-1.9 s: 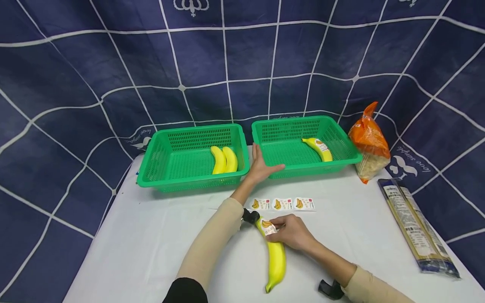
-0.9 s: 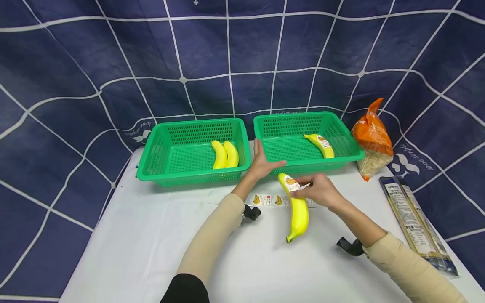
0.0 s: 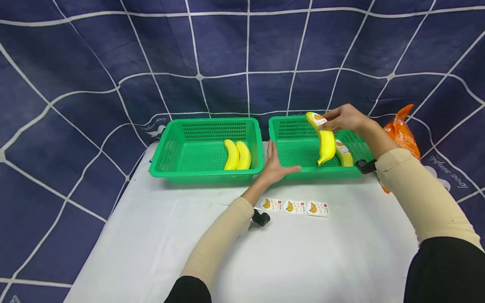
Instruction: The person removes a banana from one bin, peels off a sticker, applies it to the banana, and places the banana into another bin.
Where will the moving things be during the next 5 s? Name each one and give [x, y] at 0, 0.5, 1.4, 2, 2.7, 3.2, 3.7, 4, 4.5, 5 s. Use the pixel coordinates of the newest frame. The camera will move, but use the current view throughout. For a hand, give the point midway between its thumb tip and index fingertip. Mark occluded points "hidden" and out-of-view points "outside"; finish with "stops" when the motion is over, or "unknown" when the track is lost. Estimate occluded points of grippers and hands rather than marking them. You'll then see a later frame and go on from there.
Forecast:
yellow banana: [326, 136] [326, 140] [327, 152] stops
right hand: [321, 122] [321, 127] [324, 144] [328, 145] [325, 141] [328, 142] [317, 145] [306, 151] [297, 158] [286, 159]

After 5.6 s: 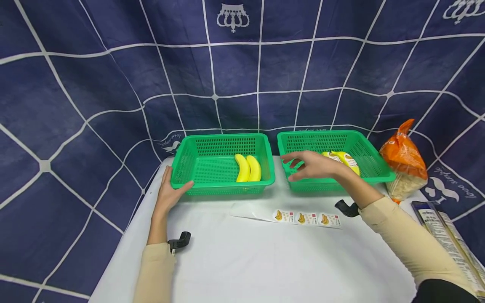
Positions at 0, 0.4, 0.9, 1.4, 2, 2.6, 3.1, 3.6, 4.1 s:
right hand: [282, 169] [264, 160] [248, 148] [234, 144] [235, 156] [235, 164] [234, 165] [235, 161] unknown

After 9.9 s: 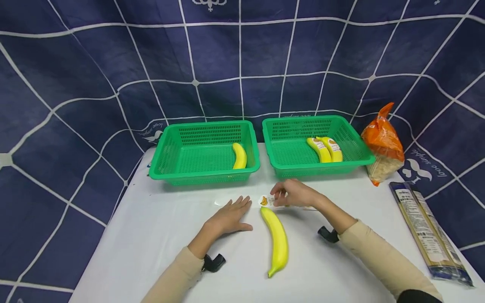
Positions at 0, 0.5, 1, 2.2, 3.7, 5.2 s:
white sticker with banana picture: [268, 201] [268, 201] [268, 201] [265, 202] [269, 202] [283, 197]
right hand: [270, 204] [258, 202] [256, 203] [253, 203] [261, 200] [282, 188]

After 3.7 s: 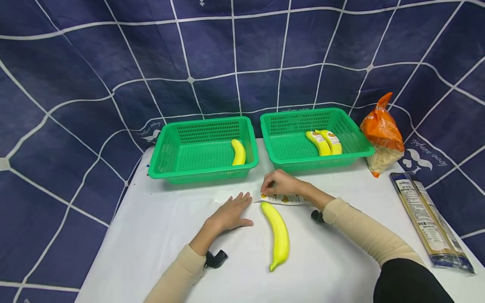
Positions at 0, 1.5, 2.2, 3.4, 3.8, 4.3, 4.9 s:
white sticker with banana picture: [269, 198] [282, 192] [282, 198] [281, 221] stops
right hand: [260, 196] [281, 183] [281, 189] [275, 212] stops

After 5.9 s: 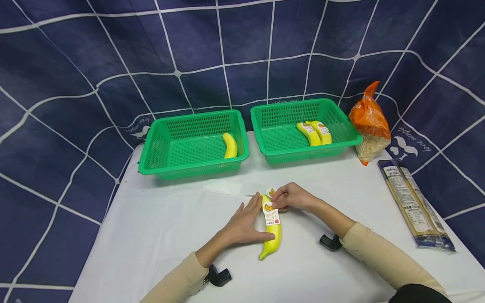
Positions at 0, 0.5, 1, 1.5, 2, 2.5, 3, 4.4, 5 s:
right hand: [270, 207] [275, 210] [276, 218] [273, 215] [271, 215] stops

